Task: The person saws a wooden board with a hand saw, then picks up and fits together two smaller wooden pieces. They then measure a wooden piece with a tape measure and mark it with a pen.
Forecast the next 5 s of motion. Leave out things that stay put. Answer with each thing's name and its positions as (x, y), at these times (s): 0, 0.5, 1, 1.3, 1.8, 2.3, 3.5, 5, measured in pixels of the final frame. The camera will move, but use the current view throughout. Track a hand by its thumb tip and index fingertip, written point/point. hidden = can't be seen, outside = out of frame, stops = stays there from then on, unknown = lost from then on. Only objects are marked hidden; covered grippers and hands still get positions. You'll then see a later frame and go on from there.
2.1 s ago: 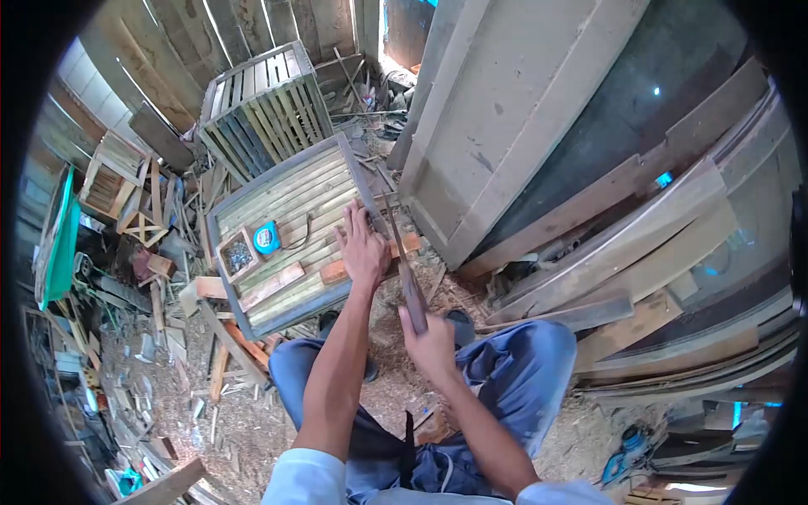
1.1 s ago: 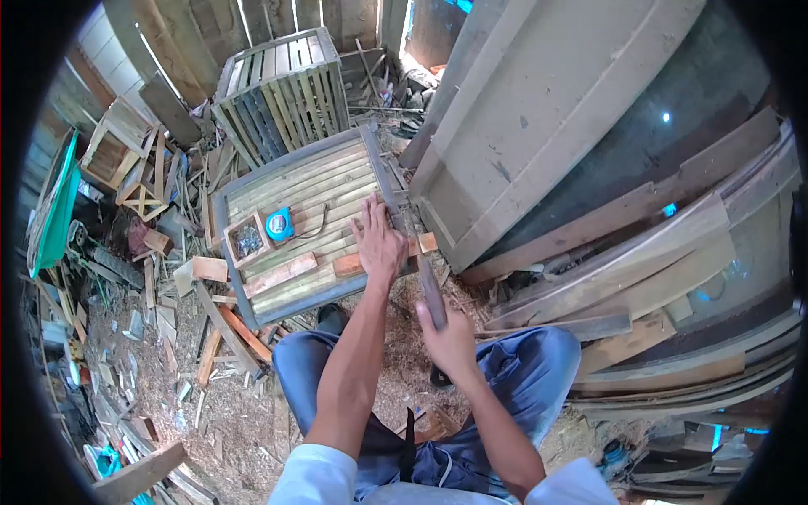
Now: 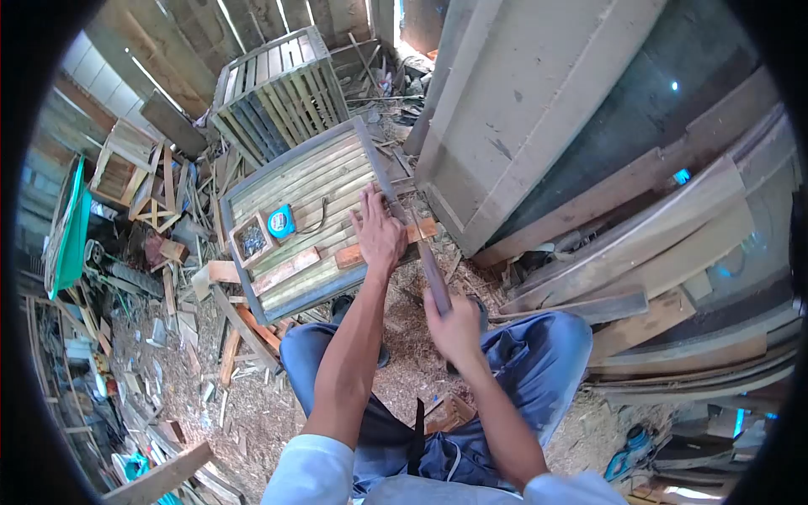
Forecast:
hand saw with dark handle: (423, 247) (417, 232) (428, 258) (410, 216) (421, 234) (443, 279) (417, 228) (435, 243)
right hand: (427, 292)/(436, 310) (418, 275)/(429, 293) (431, 310)/(440, 323) (409, 256)/(422, 275) (420, 271)/(426, 284) (452, 337)/(482, 305) (416, 263)/(433, 236) (450, 283)/(457, 262)

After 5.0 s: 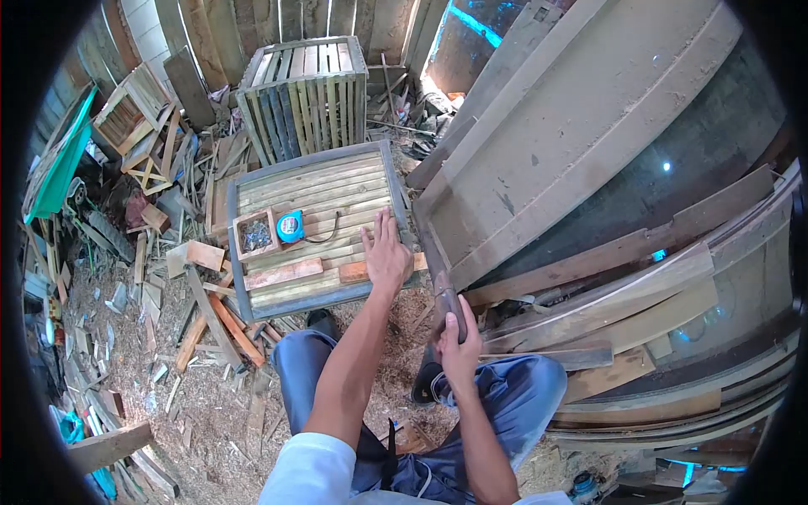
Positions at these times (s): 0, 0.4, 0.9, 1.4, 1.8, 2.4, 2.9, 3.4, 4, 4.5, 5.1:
hand saw with dark handle: (441, 279) (445, 293) (429, 263) (441, 280) (424, 242) (445, 266) (426, 246) (440, 264) (422, 242) (437, 268) (428, 249)
right hand: (450, 317)/(457, 300) (456, 334)/(463, 312) (427, 298)/(439, 279) (448, 319)/(459, 297) (425, 264)/(434, 249) (456, 297)/(461, 283) (430, 264)/(439, 251) (452, 291)/(457, 274) (420, 260)/(432, 242) (440, 301)/(454, 279) (433, 271)/(442, 251)

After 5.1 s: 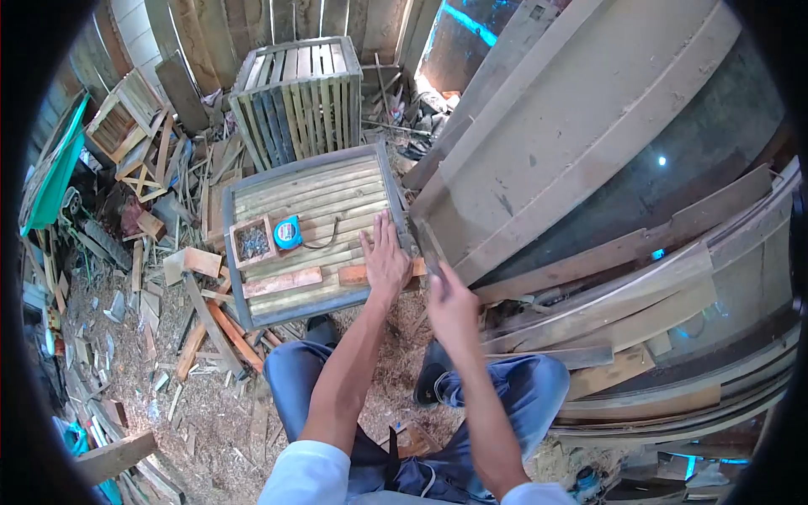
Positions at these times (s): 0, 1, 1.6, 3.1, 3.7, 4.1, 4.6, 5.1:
hand saw with dark handle: (429, 256) (439, 273) (434, 287) (435, 282) (428, 281) (420, 281) (429, 276) (425, 302)
left hand: (399, 254)/(392, 228) (396, 248)/(389, 220) (400, 244)/(392, 217) (399, 247)/(394, 225) (396, 248)/(391, 223) (393, 252)/(384, 222) (390, 237)/(375, 216) (392, 244)/(377, 217)
right hand: (435, 278)/(444, 258) (450, 303)/(456, 281) (433, 328)/(451, 305) (433, 319)/(446, 301) (419, 318)/(439, 300) (414, 321)/(434, 300) (428, 315)/(437, 302) (423, 342)/(438, 323)

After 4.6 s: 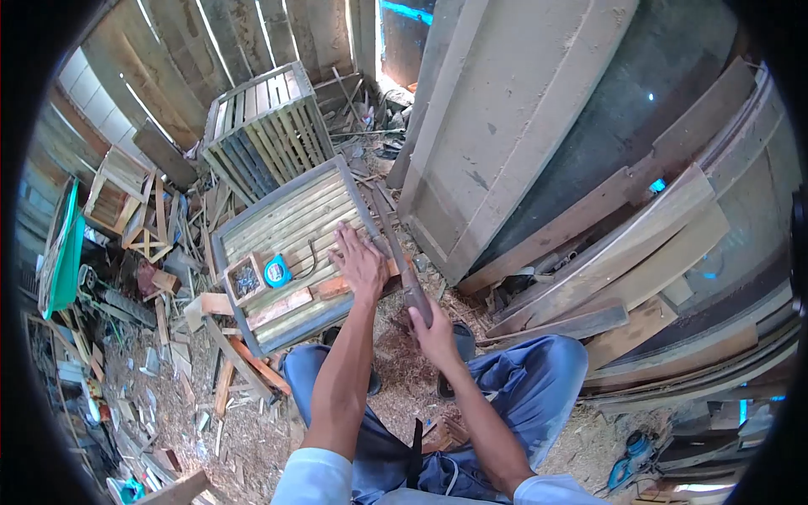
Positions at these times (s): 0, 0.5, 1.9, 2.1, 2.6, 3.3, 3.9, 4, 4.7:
hand saw with dark handle: (407, 271) (405, 298) (412, 313) (409, 305) (412, 318) (419, 334) (416, 325) (421, 340) (415, 325)
right hand: (412, 310)/(421, 295) (409, 339)/(423, 317) (412, 353)/(425, 329) (413, 350)/(426, 326) (415, 360)/(428, 338) (419, 363)/(433, 335) (422, 366)/(434, 343) stops

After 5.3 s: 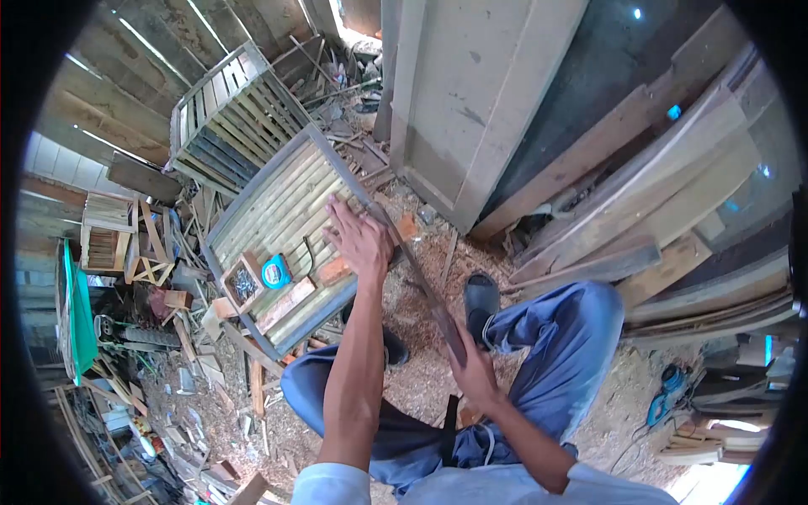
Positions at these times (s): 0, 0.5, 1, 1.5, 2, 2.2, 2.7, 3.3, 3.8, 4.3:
hand saw with dark handle: (433, 300) (403, 250) (426, 292) (419, 275) (436, 292) (425, 278) (440, 295) (414, 264) (426, 280) (448, 299)
right hand: (445, 349)/(456, 315) (428, 312)/(436, 273) (436, 345)/(451, 311) (431, 311)/(439, 278) (450, 336)/(460, 307) (435, 314)/(443, 285) (445, 324)/(451, 296) (433, 306)/(439, 277) (442, 323)/(448, 293) (462, 340)/(468, 313)

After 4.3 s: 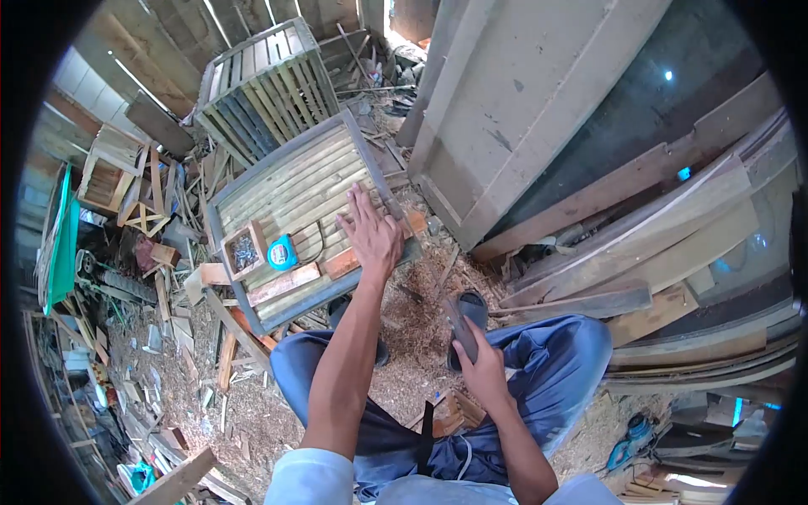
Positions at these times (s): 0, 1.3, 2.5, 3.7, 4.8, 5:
hand saw with dark handle: (449, 306) (514, 226) (505, 226) (488, 235) (443, 250) (434, 259)
reddish-orange wooden strip: (376, 245) (396, 227) (420, 244) (384, 235) (372, 246) (374, 245)
left hand: (383, 218)/(359, 188) (403, 229)/(407, 200) (437, 204)/(438, 199) (403, 232)/(395, 219) (402, 226)/(391, 228) (404, 226)/(392, 232)
right hand: (456, 347)/(467, 323) (510, 253)/(514, 262) (515, 260)/(511, 271) (501, 275)/(510, 292) (455, 294)/(463, 307) (446, 300)/(455, 313)

